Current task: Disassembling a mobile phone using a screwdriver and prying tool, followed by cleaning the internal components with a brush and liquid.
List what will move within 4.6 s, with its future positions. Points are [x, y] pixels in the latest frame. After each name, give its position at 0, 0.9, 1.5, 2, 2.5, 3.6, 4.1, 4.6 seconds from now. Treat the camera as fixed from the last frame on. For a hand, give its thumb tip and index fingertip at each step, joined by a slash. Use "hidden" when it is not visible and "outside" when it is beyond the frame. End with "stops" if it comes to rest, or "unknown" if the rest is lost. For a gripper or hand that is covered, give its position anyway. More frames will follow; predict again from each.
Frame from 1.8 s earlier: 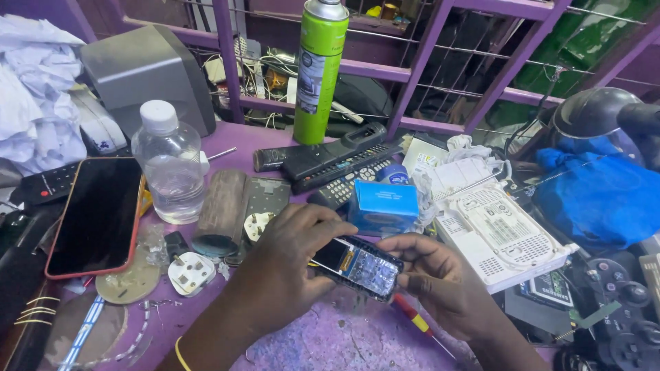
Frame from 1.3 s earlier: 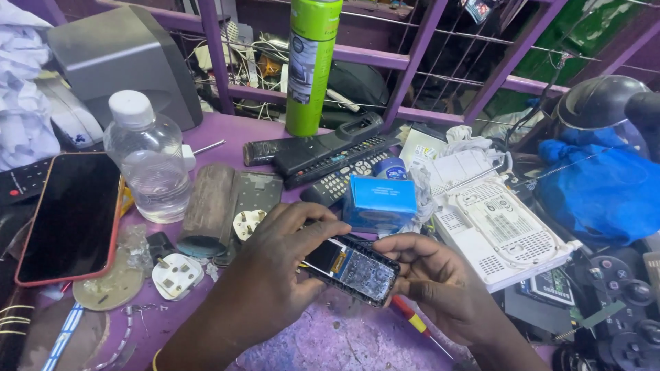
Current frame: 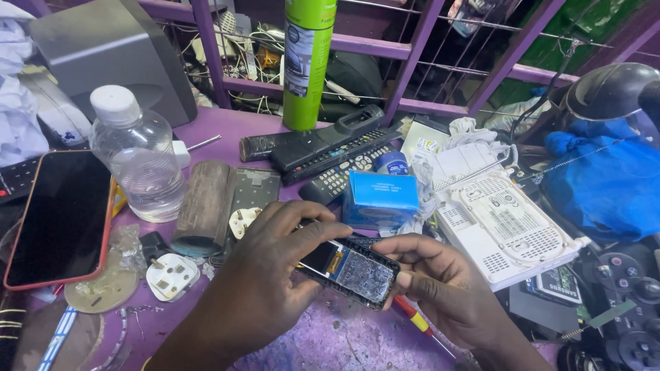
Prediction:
opened black keypad phone: [348, 268] [346, 235] [356, 256] [364, 264] [366, 269] [369, 270] [368, 272] [357, 257]
left hand: [313, 279]/[350, 231] [342, 270]/[321, 200] [348, 276]/[361, 249] [353, 285]/[364, 265] [351, 288]/[371, 263] [351, 291]/[364, 274] [349, 292]/[361, 280] [351, 277]/[367, 247]
right hand: [398, 279]/[374, 248] [394, 270]/[383, 236] [377, 280]/[380, 223] [381, 273]/[377, 237] [386, 274]/[386, 246] [387, 272]/[388, 254] [385, 275]/[389, 256] [386, 270]/[389, 215]

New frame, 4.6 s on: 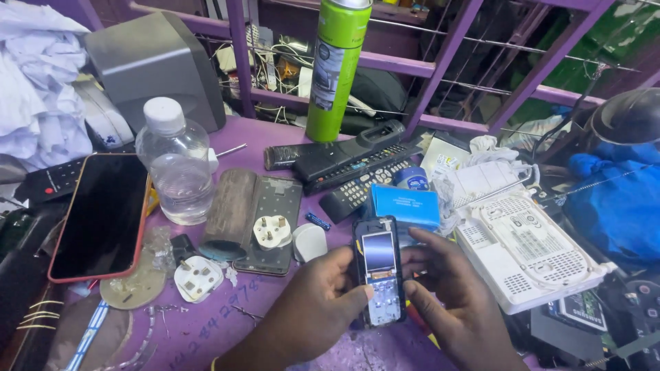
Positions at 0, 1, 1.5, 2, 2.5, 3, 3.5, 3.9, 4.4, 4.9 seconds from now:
left hand: [374, 291]/[389, 262] [373, 287]/[382, 257] [371, 291]/[380, 263] [371, 287]/[378, 264] [375, 283]/[372, 273] [381, 294]/[379, 281] [389, 305]/[381, 296] [389, 308]/[381, 300] [384, 291]/[388, 281] [387, 301]/[391, 295]
right hand: [408, 286]/[412, 231] [404, 295]/[388, 275] [407, 292]/[387, 270] [400, 283]/[388, 270] [387, 297]/[392, 258] [384, 302]/[388, 263] [385, 313]/[387, 268] [388, 315]/[386, 271] [396, 290]/[402, 237] [394, 289]/[407, 246]

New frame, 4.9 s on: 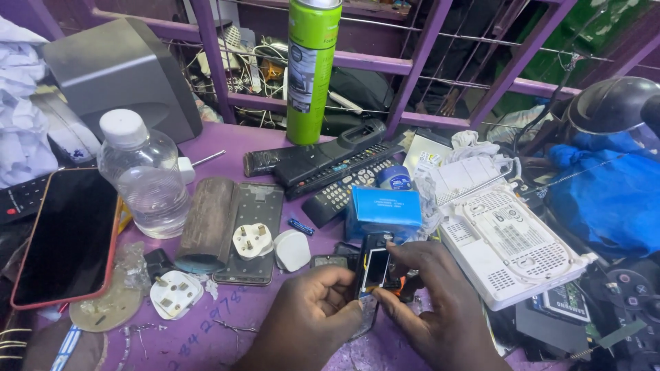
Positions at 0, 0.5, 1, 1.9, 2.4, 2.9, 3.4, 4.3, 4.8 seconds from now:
opened black keypad phone: [372, 282] [379, 284] [381, 287] [367, 274] [365, 266] [365, 265] [367, 271] [373, 293] [362, 294]
left hand: [370, 306]/[375, 300] [362, 309]/[370, 303] [357, 316]/[371, 305] [362, 298]/[378, 284] [352, 298]/[369, 276] [349, 298]/[367, 277] [351, 301]/[372, 277] [359, 314]/[394, 273] [358, 280]/[376, 271]
right hand: [377, 294]/[388, 249] [378, 295]/[396, 274] [394, 287]/[407, 280] [372, 324]/[379, 292] [370, 328]/[375, 318] [387, 312]/[392, 309] [400, 291]/[402, 290] [400, 288]/[400, 242] [403, 280]/[400, 277]

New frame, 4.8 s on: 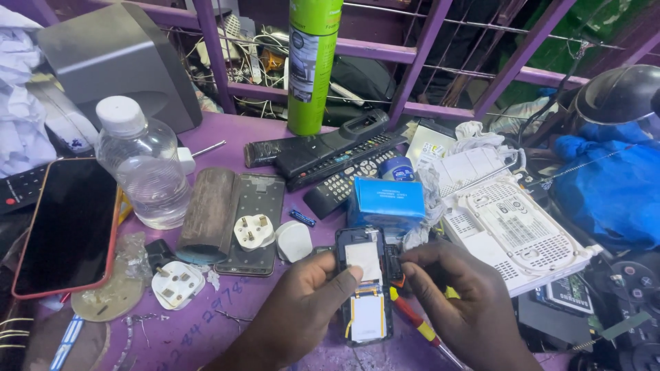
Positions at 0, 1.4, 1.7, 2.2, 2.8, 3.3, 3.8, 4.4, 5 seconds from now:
opened black keypad phone: [365, 285] [342, 269] [336, 269] [334, 267] [331, 262] [334, 261] [332, 265] [329, 260] [327, 260]
red and yellow screwdriver: [419, 323] [438, 296] [422, 305] [412, 305] [458, 292] [441, 299] [424, 294] [450, 311] [448, 312]
left hand: [361, 271]/[379, 262] [350, 264]/[345, 218] [349, 264]/[344, 233] [346, 265]/[341, 244] [348, 265]/[343, 243] [354, 275]/[339, 238] [349, 271]/[338, 245] [353, 279]/[329, 238] [351, 274]/[326, 240]
right hand: [407, 272]/[404, 269] [404, 292]/[441, 310] [385, 313]/[383, 271] [378, 312]/[384, 301] [421, 299]/[427, 297] [407, 309]/[408, 304] [398, 316]/[381, 302] [414, 308]/[396, 300] [408, 310]/[391, 301]

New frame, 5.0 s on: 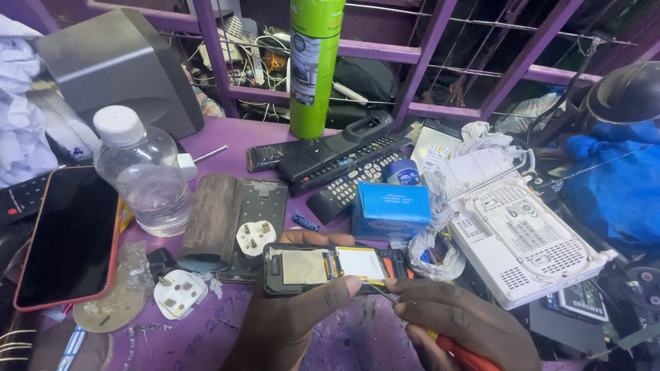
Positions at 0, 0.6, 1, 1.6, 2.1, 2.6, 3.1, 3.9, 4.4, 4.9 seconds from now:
opened black keypad phone: [327, 270] [325, 271] [324, 269] [323, 265] [321, 266] [332, 270] [331, 273] [331, 284] [332, 287] [335, 289]
red and yellow screwdriver: [451, 346] [442, 355] [468, 353] [461, 359] [482, 354] [483, 297] [491, 292] [492, 283] [500, 292] [490, 298]
left hand: [352, 285]/[326, 249] [353, 289]/[322, 249] [349, 295]/[324, 244] [339, 286]/[323, 239] [341, 293]/[323, 235] [351, 316]/[351, 236] [352, 316]/[357, 250] [349, 335]/[347, 260] [352, 335]/[347, 264] [356, 336]/[355, 265]
right hand: [411, 323]/[393, 314] [404, 340]/[390, 316] [437, 327]/[420, 333] [418, 330]/[405, 321] [445, 335]/[423, 330] [442, 290]/[437, 278] [447, 277]/[445, 281] [451, 280]/[447, 289] [461, 285]/[451, 289] [444, 291]/[441, 300]

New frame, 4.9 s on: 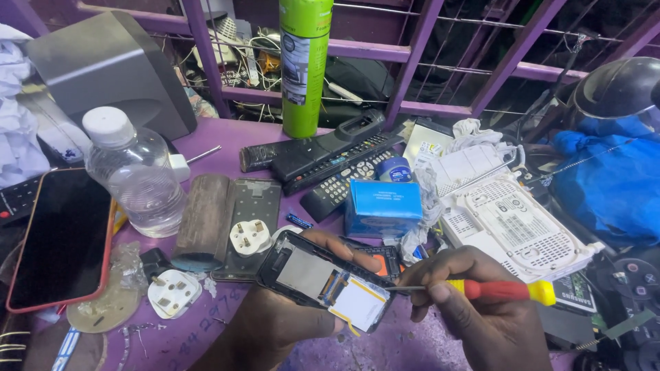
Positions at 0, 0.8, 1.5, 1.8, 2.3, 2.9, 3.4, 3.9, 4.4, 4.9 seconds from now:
opened black keypad phone: [326, 283] [329, 290] [330, 282] [331, 278] [329, 274] [328, 272] [330, 275] [334, 280] [347, 297] [350, 289]
red and yellow screwdriver: [477, 290] [459, 267] [500, 270] [412, 287] [415, 292] [408, 285] [398, 281] [391, 282] [418, 283] [412, 281]
left hand: [347, 329]/[346, 260] [345, 334]/[349, 267] [344, 332]/[357, 258] [346, 324]/[360, 256] [345, 317]/[355, 255] [346, 313]/[354, 255] [353, 314]/[364, 266] [356, 320]/[365, 266] [375, 335]/[369, 278] [358, 333]/[367, 264]
right hand: [434, 283]/[431, 293] [428, 266]/[421, 284] [475, 256]/[445, 282] [388, 301]/[381, 281] [381, 314]/[375, 279] [372, 319]/[371, 281] [365, 326]/[386, 294] [367, 316]/[394, 298] [392, 302]/[387, 278] [385, 294]/[406, 298]

